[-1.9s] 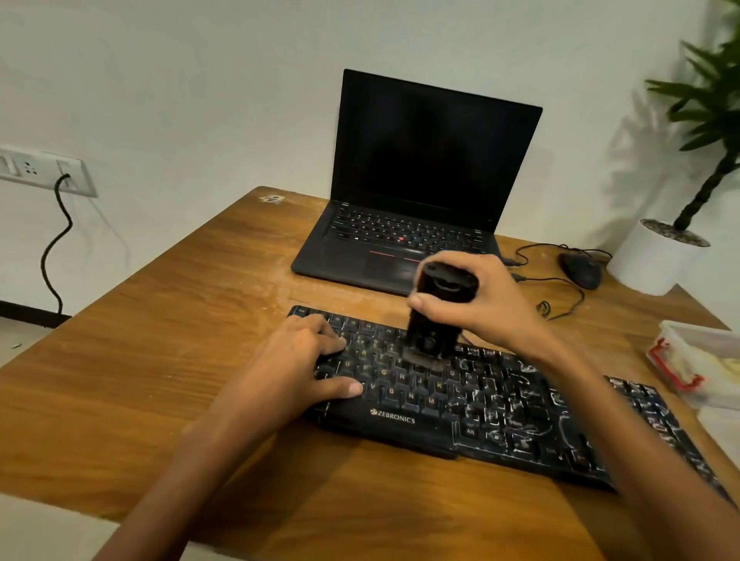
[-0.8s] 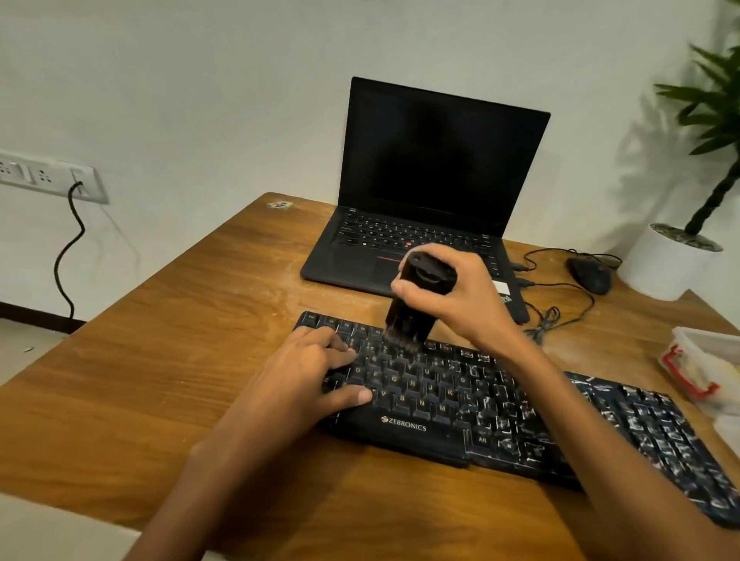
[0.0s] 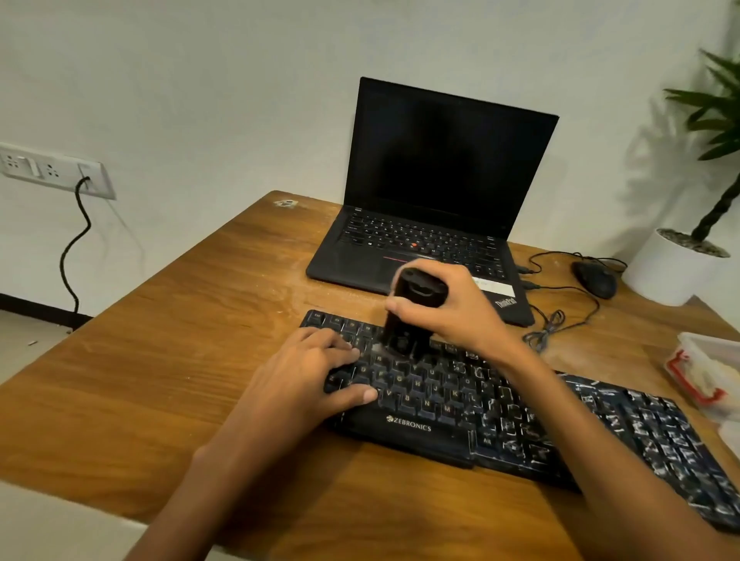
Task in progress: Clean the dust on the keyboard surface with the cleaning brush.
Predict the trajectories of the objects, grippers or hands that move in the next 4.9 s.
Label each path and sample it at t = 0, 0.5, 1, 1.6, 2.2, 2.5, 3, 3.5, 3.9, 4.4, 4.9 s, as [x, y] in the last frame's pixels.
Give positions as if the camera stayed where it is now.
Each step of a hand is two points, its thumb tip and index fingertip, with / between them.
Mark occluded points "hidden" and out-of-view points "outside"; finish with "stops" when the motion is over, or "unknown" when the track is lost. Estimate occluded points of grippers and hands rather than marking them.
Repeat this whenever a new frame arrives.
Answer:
black cleaning brush: [413, 315] [416, 320] [457, 321] [425, 312] [402, 297] [469, 304] [500, 318] [462, 318] [484, 305] [537, 328] [519, 329]
left hand: [386, 382]/[376, 327] [383, 381]/[376, 326] [384, 383]/[375, 328] [406, 391]/[402, 338] [403, 396]/[402, 341] [407, 397]/[402, 342] [420, 397]/[404, 345] [437, 408]/[426, 340] [434, 406]/[428, 342] [445, 410]/[430, 348] [441, 407]/[429, 349]
right hand: [388, 303]/[392, 290] [388, 312]/[392, 298] [429, 311]/[430, 296] [405, 285]/[413, 282] [379, 284]/[384, 272] [444, 288]/[447, 278] [472, 303]/[478, 291] [437, 299]/[442, 287] [457, 292]/[463, 279] [506, 312]/[504, 296] [489, 315]/[488, 300]

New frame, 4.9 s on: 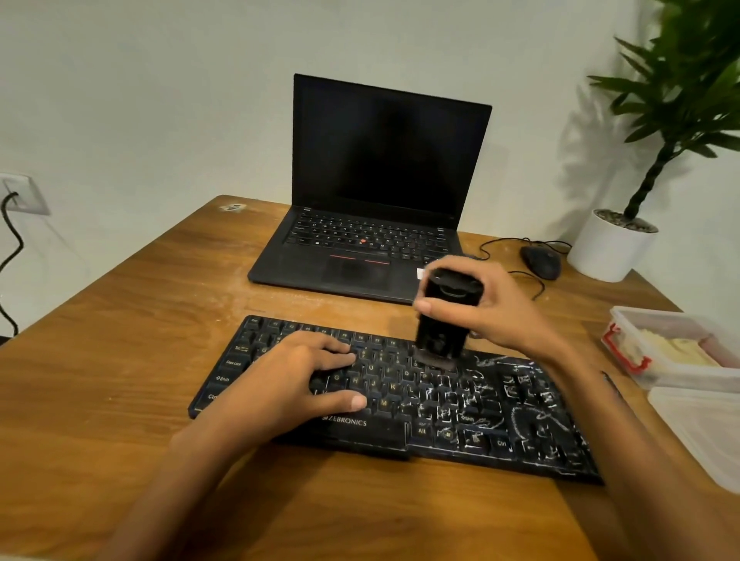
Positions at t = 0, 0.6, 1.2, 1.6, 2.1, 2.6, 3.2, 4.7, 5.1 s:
black cleaning brush: [446, 317] [402, 344] [412, 336] [423, 353] [447, 376] [472, 384] [446, 352] [475, 388] [500, 386]
left hand: [369, 402]/[368, 345] [373, 421]/[374, 360] [368, 424]/[372, 365] [370, 423]/[372, 373] [367, 420]/[370, 374] [368, 418]/[372, 375] [387, 436]/[393, 386] [416, 440]/[417, 387] [445, 422]/[442, 373]
right hand: [416, 306]/[417, 291] [374, 325]/[378, 312] [379, 322]/[383, 308] [391, 344]/[394, 325] [414, 364]/[412, 348] [439, 368]/[436, 354] [415, 345]/[415, 324] [445, 377]/[441, 354] [475, 367]/[466, 349]

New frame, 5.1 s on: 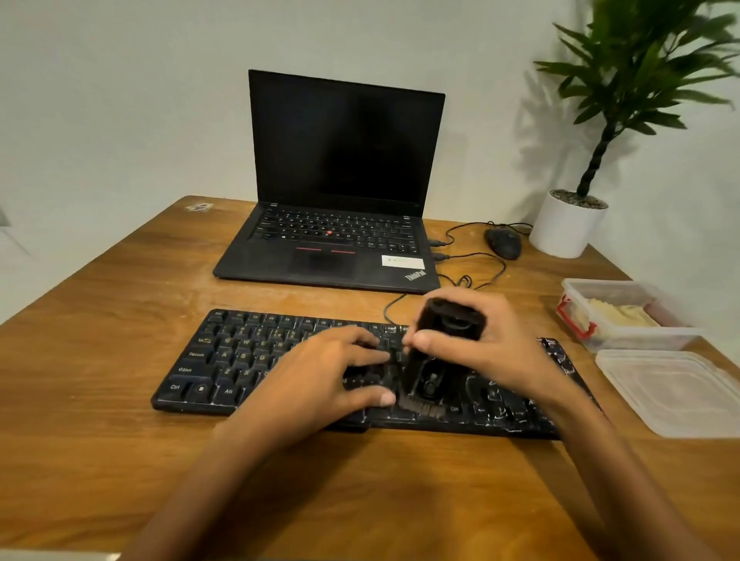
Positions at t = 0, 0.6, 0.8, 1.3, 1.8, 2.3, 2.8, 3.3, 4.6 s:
black cleaning brush: [442, 353] [424, 338] [418, 342] [440, 341] [432, 330] [451, 330] [417, 295] [437, 307] [421, 302]
left hand: [399, 393]/[398, 349] [400, 398]/[398, 349] [400, 398]/[398, 348] [395, 398]/[383, 340] [396, 405]/[385, 340] [395, 396]/[385, 339] [396, 399]/[383, 337] [394, 402]/[384, 337] [405, 390]/[389, 323]
right hand: [417, 336]/[412, 322] [392, 324]/[395, 310] [391, 324]/[393, 309] [413, 330]/[414, 315] [405, 325]/[404, 306] [429, 321]/[426, 304] [384, 289]/[389, 273] [405, 296]/[411, 282] [400, 306]/[400, 287]

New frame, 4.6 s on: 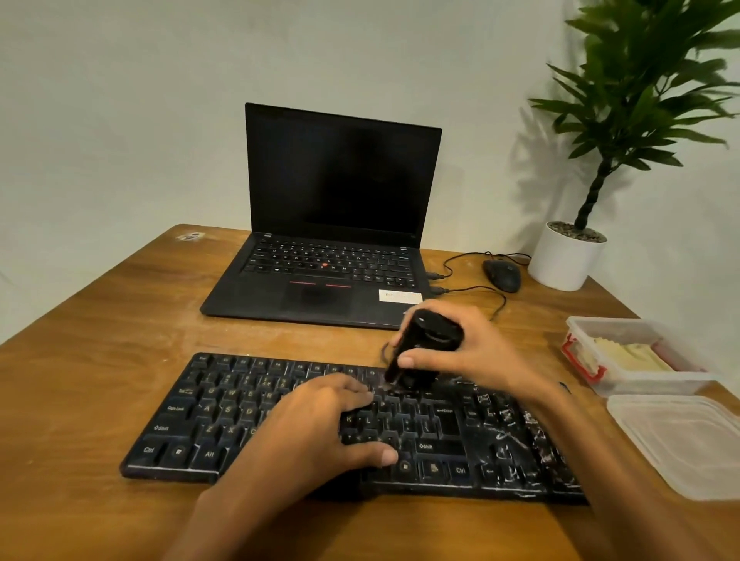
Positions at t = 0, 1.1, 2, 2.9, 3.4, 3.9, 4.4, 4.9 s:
black cleaning brush: [423, 350] [390, 339] [458, 329] [511, 382] [477, 388] [447, 337] [481, 379] [484, 424]
left hand: [406, 450]/[388, 370] [407, 449]/[387, 372] [410, 450]/[392, 370] [416, 450]/[395, 376] [412, 452]/[393, 377] [409, 451]/[393, 376] [413, 449]/[396, 379] [435, 452]/[433, 406]
right hand: [401, 356]/[400, 332] [362, 327]/[371, 314] [430, 323]/[440, 306] [487, 377]/[480, 363] [461, 386]/[447, 364] [415, 338]/[426, 322] [459, 375]/[452, 353] [455, 434]/[451, 404]

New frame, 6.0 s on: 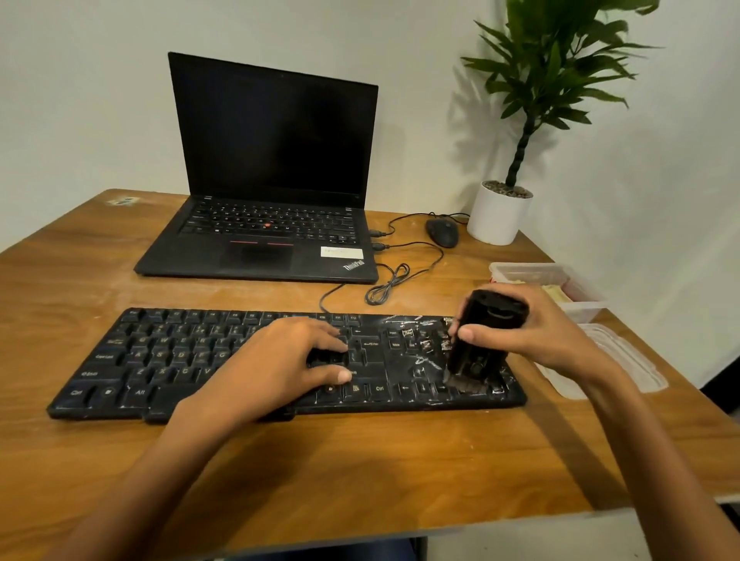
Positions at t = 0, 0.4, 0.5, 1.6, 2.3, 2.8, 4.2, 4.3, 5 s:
black cleaning brush: [484, 338] [447, 300] [441, 333] [477, 323] [413, 331] [445, 304] [420, 301] [442, 303] [408, 300]
left hand: [361, 370]/[361, 338] [396, 385]/[393, 333] [398, 385]/[394, 332] [394, 374]/[389, 314] [395, 378]/[395, 326] [394, 373]/[392, 316] [400, 362]/[385, 317] [398, 362]/[382, 313] [396, 360]/[381, 304]
right hand: [466, 334]/[459, 318] [428, 297]/[423, 281] [421, 320]/[414, 308] [454, 321]/[452, 308] [392, 330]/[393, 317] [421, 302]/[419, 289] [397, 302]/[397, 289] [414, 304]/[416, 293] [387, 302]/[386, 291]

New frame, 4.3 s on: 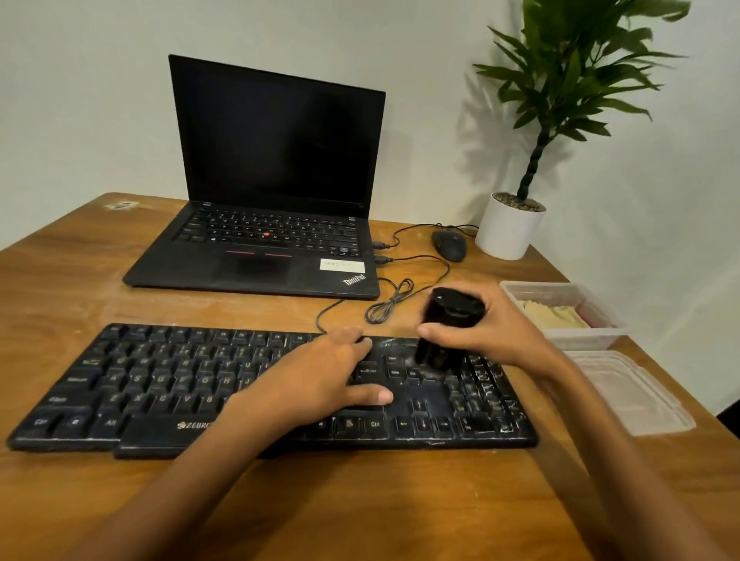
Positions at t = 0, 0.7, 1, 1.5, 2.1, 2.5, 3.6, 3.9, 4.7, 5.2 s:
black cleaning brush: [447, 330] [410, 326] [447, 320] [429, 297] [464, 297] [450, 312] [407, 302] [440, 294] [499, 306] [526, 310]
left hand: [397, 393]/[382, 335] [395, 392]/[381, 325] [394, 392]/[381, 325] [395, 391]/[381, 323] [394, 394]/[375, 321] [394, 393]/[374, 317] [394, 396]/[372, 320] [394, 396]/[372, 320] [395, 396]/[374, 322] [443, 394]/[429, 332]
right hand: [416, 331]/[419, 318] [386, 328]/[387, 315] [425, 315]/[419, 302] [400, 293]/[410, 282] [434, 296]/[443, 286] [428, 309]/[428, 298] [386, 289]/[392, 281] [412, 286]/[420, 278] [479, 296]/[484, 288] [500, 306]/[502, 289]

